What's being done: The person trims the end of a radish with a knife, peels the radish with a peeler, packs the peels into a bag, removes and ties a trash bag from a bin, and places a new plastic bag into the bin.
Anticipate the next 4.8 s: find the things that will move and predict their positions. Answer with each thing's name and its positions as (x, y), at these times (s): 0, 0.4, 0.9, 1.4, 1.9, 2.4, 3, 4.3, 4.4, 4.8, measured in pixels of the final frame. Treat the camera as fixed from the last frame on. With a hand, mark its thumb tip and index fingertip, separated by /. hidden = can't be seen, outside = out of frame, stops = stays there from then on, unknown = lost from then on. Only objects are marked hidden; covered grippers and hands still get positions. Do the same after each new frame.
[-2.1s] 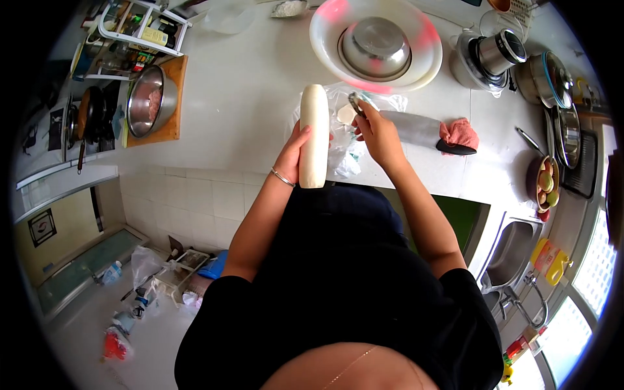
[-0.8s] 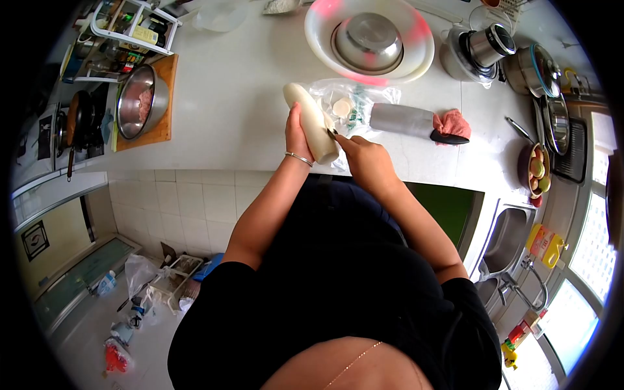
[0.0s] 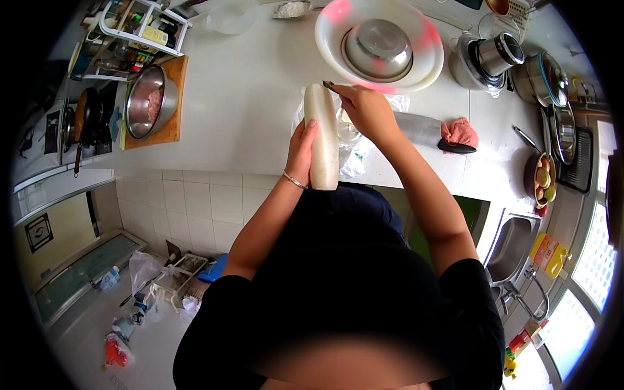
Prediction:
long white radish: (323, 136) (326, 138) (317, 129) (310, 128) (319, 133) (322, 124) (306, 119) (328, 134) (327, 134) (315, 120)
metal vegetable peeler: (331, 86) (325, 98) (331, 139) (336, 119) (315, 82) (326, 104) (358, 150) (330, 82) (330, 86) (338, 135)
left hand: (310, 120)/(324, 120) (313, 119)/(327, 121) (299, 108)/(318, 107) (291, 112)/(308, 108) (300, 111)/(314, 109) (301, 101)/(322, 100) (280, 105)/(296, 102) (314, 107)/(327, 110) (314, 107)/(326, 109) (292, 96)/(311, 98)
right hand: (345, 97)/(334, 87) (343, 111)/(332, 103) (349, 158)/(336, 144) (348, 127)/(335, 116) (329, 92)/(319, 81) (339, 116)/(327, 106) (371, 163)/(358, 153) (344, 88)/(335, 85) (344, 95)/(333, 89) (356, 151)/(343, 140)

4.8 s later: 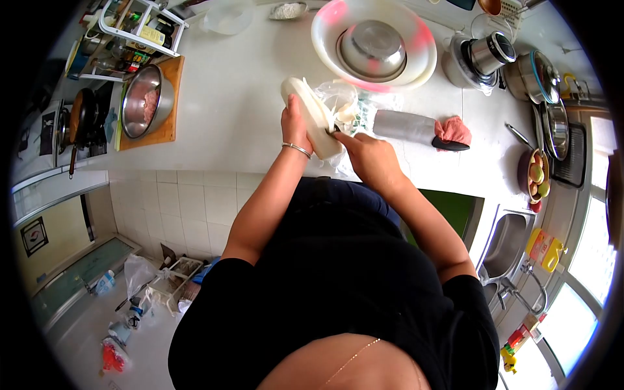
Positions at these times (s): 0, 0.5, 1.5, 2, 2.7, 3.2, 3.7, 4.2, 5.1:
long white radish: (311, 118) (313, 122) (320, 132) (316, 124) (319, 131) (322, 132) (311, 120) (320, 132) (312, 121)
metal vegetable peeler: (334, 132) (336, 110) (324, 80) (329, 127) (334, 103) (319, 96) (344, 149) (332, 92) (353, 152)
left hand: (289, 94)/(307, 97) (295, 99)/(304, 102) (314, 104)/(319, 105) (301, 96)/(316, 100) (298, 103)/(318, 107) (305, 102)/(319, 104) (287, 97)/(306, 97) (304, 104)/(323, 109) (285, 95)/(308, 99)
right hand: (353, 147)/(339, 136) (350, 122)/(338, 112) (337, 88)/(331, 81) (345, 140)/(333, 131) (338, 114)/(336, 106) (336, 108)/(322, 102) (359, 159)/(351, 150) (345, 104)/(337, 95) (364, 159)/(353, 154)

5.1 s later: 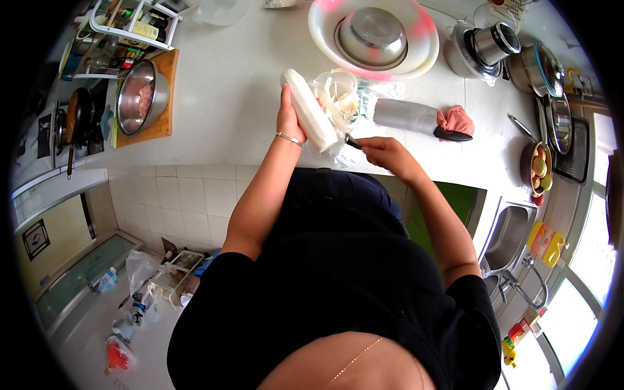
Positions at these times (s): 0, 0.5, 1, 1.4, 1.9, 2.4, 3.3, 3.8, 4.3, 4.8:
long white radish: (310, 111) (320, 125) (317, 119) (309, 111) (323, 124) (320, 116) (321, 126) (312, 113) (309, 117) (318, 126)
metal vegetable peeler: (353, 142) (331, 76) (324, 112) (359, 135) (326, 74) (336, 129) (324, 71) (331, 124) (352, 122) (324, 76)
left hand: (282, 85)/(305, 88) (314, 94)/(325, 97) (303, 88)/(320, 91) (283, 86)/(304, 86) (307, 91)/(321, 91) (300, 86)/(319, 87) (309, 90)/(324, 96) (287, 79)/(308, 82) (285, 83)/(313, 91) (310, 91)/(321, 96)
right hand: (364, 150)/(353, 144) (344, 88)/(335, 80) (341, 128)/(328, 115) (368, 143)/(362, 138) (338, 87)/(330, 77) (356, 146)/(342, 132) (339, 83)/(330, 75) (350, 141)/(335, 127) (359, 125)/(350, 126) (339, 90)/(328, 81)

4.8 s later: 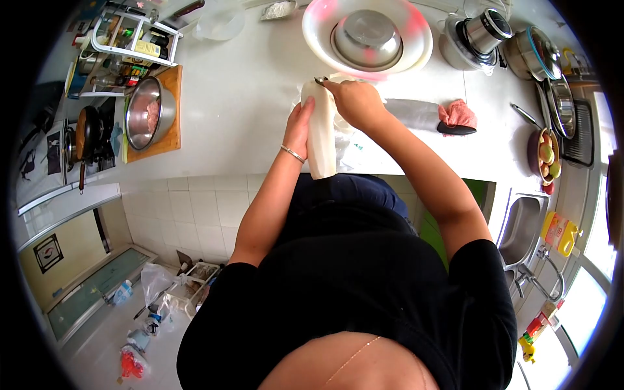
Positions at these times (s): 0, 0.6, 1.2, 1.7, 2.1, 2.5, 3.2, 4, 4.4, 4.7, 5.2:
long white radish: (320, 130) (310, 113) (318, 127) (314, 115) (310, 112) (313, 120) (317, 119) (306, 112) (300, 111) (297, 108) (294, 105)
metal vegetable peeler: (322, 81) (342, 152) (317, 72) (327, 123) (357, 129) (348, 95) (321, 95) (346, 124) (338, 138) (338, 123) (327, 122)
left hand: (309, 96)/(321, 101) (285, 86)/(304, 89) (303, 93)/(319, 98) (294, 84)/(315, 86) (278, 85)/(311, 88) (294, 92)/(316, 97) (302, 91)/(317, 94) (281, 84)/(305, 89) (275, 83)/(294, 88) (279, 84)/(288, 88) (280, 89)/(294, 91)
right hand: (337, 93)/(326, 85) (363, 158)/(350, 146) (331, 84)/(324, 76) (345, 138)/(331, 125) (363, 135)/(354, 130) (351, 101)/(345, 93) (339, 109)/(325, 99) (352, 132)/(345, 123) (359, 146)/(343, 137) (351, 135)/(340, 123) (346, 139)/(332, 126)

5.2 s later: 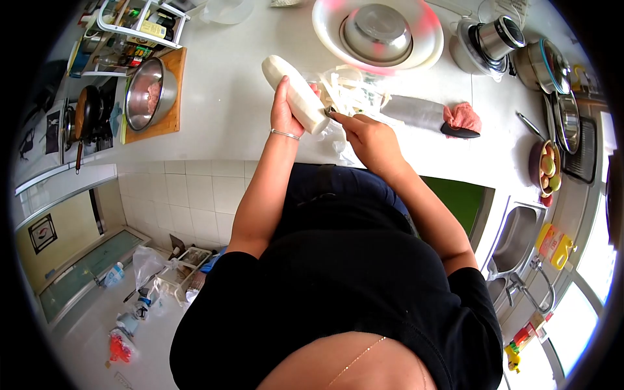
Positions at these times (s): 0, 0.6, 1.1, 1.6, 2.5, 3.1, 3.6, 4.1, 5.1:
long white radish: (297, 94) (291, 86) (288, 86) (295, 89) (289, 89) (310, 107) (321, 106) (314, 107) (276, 92)
metal vegetable peeler: (331, 112) (330, 97) (341, 100) (337, 104) (325, 96) (349, 105) (357, 114) (384, 127) (404, 142)
left hand: (284, 76)/(299, 79) (287, 68)/(273, 74) (268, 75)/(266, 75) (289, 71)/(290, 74) (295, 70)/(279, 84) (302, 91)/(323, 94) (311, 88)/(335, 91) (314, 100)/(325, 99) (286, 106)/(268, 87)
right hand: (348, 131)/(335, 117) (350, 116)/(334, 101) (355, 119)/(342, 104) (355, 121)/(342, 106) (347, 116)/(328, 101) (357, 105)/(353, 111) (366, 114)/(364, 122) (394, 136)/(390, 128) (415, 144)/(411, 139)

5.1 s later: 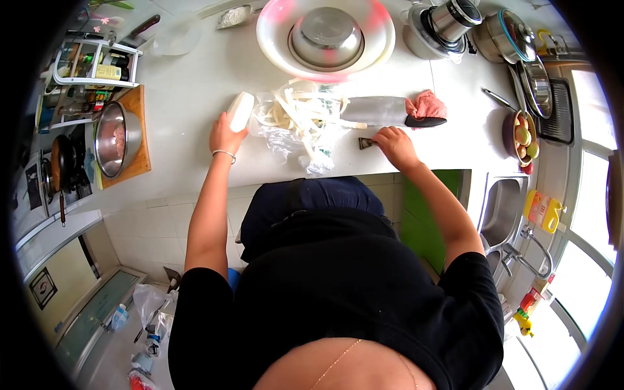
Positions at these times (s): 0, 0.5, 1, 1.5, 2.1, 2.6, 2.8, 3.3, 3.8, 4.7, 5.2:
metal vegetable peeler: (370, 142) (353, 147) stops
cleaver with black handle: (387, 111) (386, 111) (417, 108) stops
clear plastic bag with green print: (302, 120) (302, 120) (301, 115) (298, 112) (272, 131) (270, 128) (272, 132) (288, 131) (418, 271) (431, 312) hidden
left hand: (247, 129)/(226, 114) (284, 131)/(287, 121) (326, 147)/(328, 122) (317, 151)/(326, 126) (277, 132)/(253, 126) (273, 139)/(278, 134) (275, 140)/(274, 133) (285, 124)/(287, 110) (414, 259)/(420, 248) (426, 293)/(429, 291) (433, 290)/(432, 287)
right hand: (380, 144)/(376, 140) (413, 123)/(407, 109) (430, 136)/(434, 119) (339, 112)/(346, 112) (292, 161)/(277, 145) (288, 130)/(276, 101) (287, 128)/(278, 112) (302, 138)/(297, 114) (399, 265)/(422, 263) (419, 306)/(424, 305) (425, 271)/(425, 268)

